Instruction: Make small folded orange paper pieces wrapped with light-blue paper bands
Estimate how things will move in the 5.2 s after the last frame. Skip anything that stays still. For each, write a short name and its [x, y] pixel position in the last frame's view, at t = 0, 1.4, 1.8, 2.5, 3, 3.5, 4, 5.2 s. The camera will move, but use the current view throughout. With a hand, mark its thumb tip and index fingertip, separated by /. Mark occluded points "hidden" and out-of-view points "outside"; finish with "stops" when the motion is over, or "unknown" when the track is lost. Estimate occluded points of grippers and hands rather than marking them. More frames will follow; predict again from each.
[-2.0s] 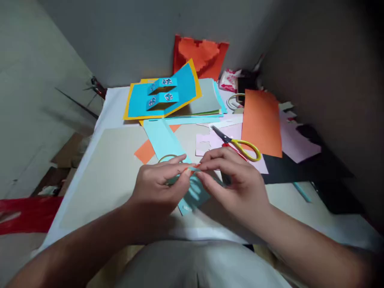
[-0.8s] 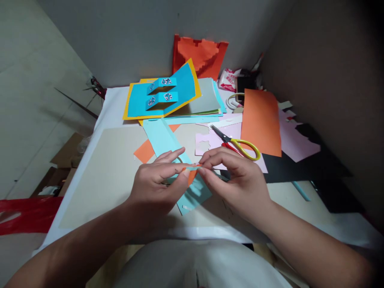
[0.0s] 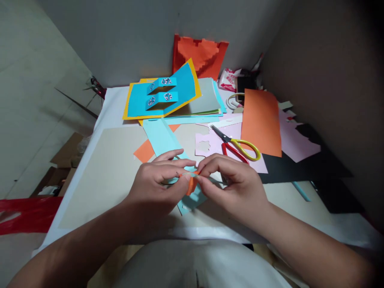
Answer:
small pleated orange paper: [192, 181] [191, 171] [191, 168] [192, 168] [192, 170] [193, 172] [193, 175] [194, 175]
narrow light-blue paper strip: [192, 174] [190, 190] [190, 190] [189, 187] [189, 192] [189, 193] [194, 194] [191, 193]
left hand: [185, 175]/[194, 191] [186, 171]/[198, 176] [185, 173]/[198, 178] [184, 172]/[198, 176] [187, 174]/[199, 179] [188, 174]/[200, 180] [188, 174]/[199, 184] [190, 174]/[203, 180]
right hand: [201, 176]/[204, 185] [193, 180]/[196, 180] [193, 180]/[192, 179] [193, 179]/[191, 178] [192, 182]/[196, 181] [192, 182]/[199, 183] [198, 179]/[202, 187] [203, 178]/[199, 184]

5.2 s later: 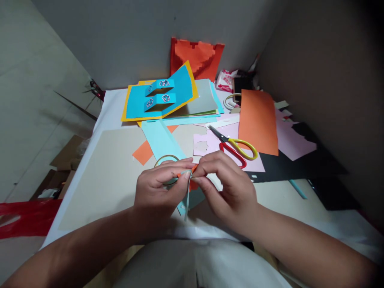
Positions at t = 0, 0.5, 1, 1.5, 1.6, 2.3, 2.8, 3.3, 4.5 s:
small pleated orange paper: [191, 174] [187, 169] [176, 162] [184, 167] [184, 166] [189, 173] [191, 182] [192, 182] [188, 180]
narrow light-blue paper strip: [188, 192] [186, 183] hidden hidden hidden [193, 175] [190, 177] [190, 178] [188, 171]
left hand: [188, 173]/[200, 179] [183, 168]/[190, 174] [166, 161]/[177, 162] [179, 168]/[187, 169] [180, 168]/[187, 169] [186, 173]/[197, 175] [184, 179]/[198, 181] [185, 180]/[198, 186] [192, 178]/[187, 193]
right hand: [200, 177]/[195, 182] [201, 189]/[196, 193] [205, 191]/[203, 194] [192, 197]/[204, 170] [198, 186]/[204, 169] [202, 172]/[199, 169] [202, 174]/[195, 177] [206, 173]/[196, 178] [200, 170]/[196, 170]

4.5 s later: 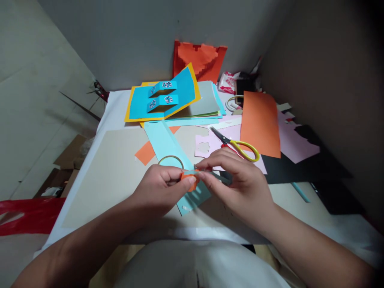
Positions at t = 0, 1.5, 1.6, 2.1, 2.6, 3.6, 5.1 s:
small pleated orange paper: [190, 181] [188, 173] [188, 169] [186, 170] [190, 166] [185, 179] [194, 194]
narrow light-blue paper strip: [190, 172] [194, 167] [195, 163] [192, 168] [195, 162] [182, 182] hidden
left hand: [194, 178]/[189, 194] [194, 176]/[191, 162] [193, 174]/[189, 158] [186, 173]/[188, 158] [182, 172]/[191, 152] [180, 184]/[182, 188] [187, 188]/[179, 204]
right hand: [202, 171]/[198, 171] [202, 168]/[204, 171] [204, 165]/[207, 168] [199, 172]/[201, 172] [203, 167]/[203, 166] [193, 182]/[192, 187] [197, 186]/[194, 191]

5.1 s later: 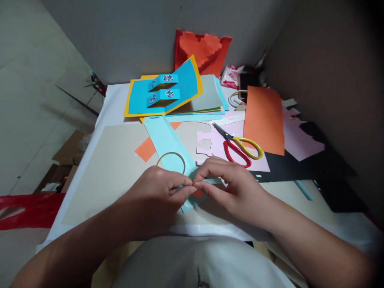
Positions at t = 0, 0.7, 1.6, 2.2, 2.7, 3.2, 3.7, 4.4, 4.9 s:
small pleated orange paper: [197, 191] [200, 196] [200, 198] [199, 196] [195, 207] [202, 210] [205, 219] [195, 182] [198, 189]
narrow light-blue paper strip: hidden [205, 191] [209, 182] [211, 187] [209, 189] [210, 190] [210, 199] [206, 186] [202, 182]
left hand: [189, 186]/[180, 202] [192, 191]/[194, 204] [196, 190]/[191, 200] [192, 191]/[189, 204] [196, 196]/[187, 211] [195, 204]/[192, 217] [196, 216]/[203, 223] [196, 194]/[192, 204] [193, 188]/[195, 195]
right hand: [200, 183]/[197, 188] [204, 187]/[204, 193] [199, 185]/[200, 190] [203, 189]/[201, 192] [201, 192]/[199, 194] [198, 198]/[197, 198] [200, 213]/[206, 208] [199, 190]/[201, 189] [198, 187]/[200, 187]

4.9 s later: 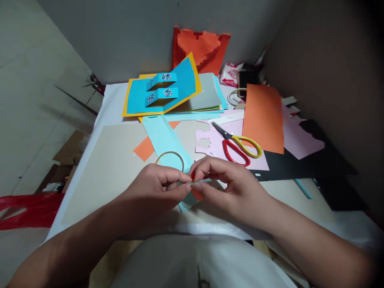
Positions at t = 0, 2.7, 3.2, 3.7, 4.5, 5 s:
small pleated orange paper: [196, 189] [188, 176] [188, 180] [189, 179] [188, 190] [190, 188]
narrow light-blue paper strip: [199, 182] [187, 180] [189, 181] [190, 180] [190, 185] [192, 187]
left hand: [191, 187]/[193, 195] [179, 179]/[175, 197] [182, 181]/[182, 194] unknown
right hand: [195, 186]/[197, 186] [200, 181]/[201, 185] [198, 180]/[201, 183] [197, 177]/[200, 180] [198, 187]/[203, 190] [199, 190]/[200, 193]

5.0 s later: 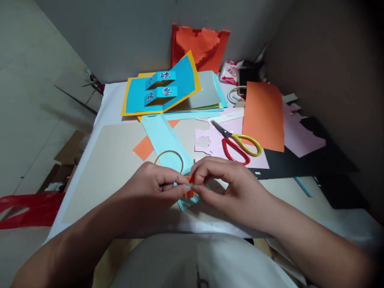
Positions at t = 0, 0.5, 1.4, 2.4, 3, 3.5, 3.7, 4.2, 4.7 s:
small pleated orange paper: [189, 187] [187, 185] [186, 183] [189, 198] [189, 198] [186, 201] [188, 201] [195, 191] [196, 192]
narrow light-blue paper strip: [191, 186] [192, 182] [190, 182] [195, 196] [196, 196] [195, 194] [192, 191] [197, 189] [201, 192]
left hand: [186, 189]/[187, 199] [183, 182]/[186, 194] [177, 182]/[180, 192] [188, 196]/[189, 204] [193, 197]/[186, 202] [191, 194]/[186, 201] [191, 193]/[189, 202] [190, 193]/[192, 194] [189, 195]/[195, 199]
right hand: [199, 189]/[199, 192] [199, 187]/[198, 187] [200, 183]/[196, 185] [193, 187]/[191, 184] [188, 197]/[196, 189] [196, 183]/[198, 191] [192, 194]/[197, 187] [197, 204]/[197, 178] [202, 172]/[195, 179]

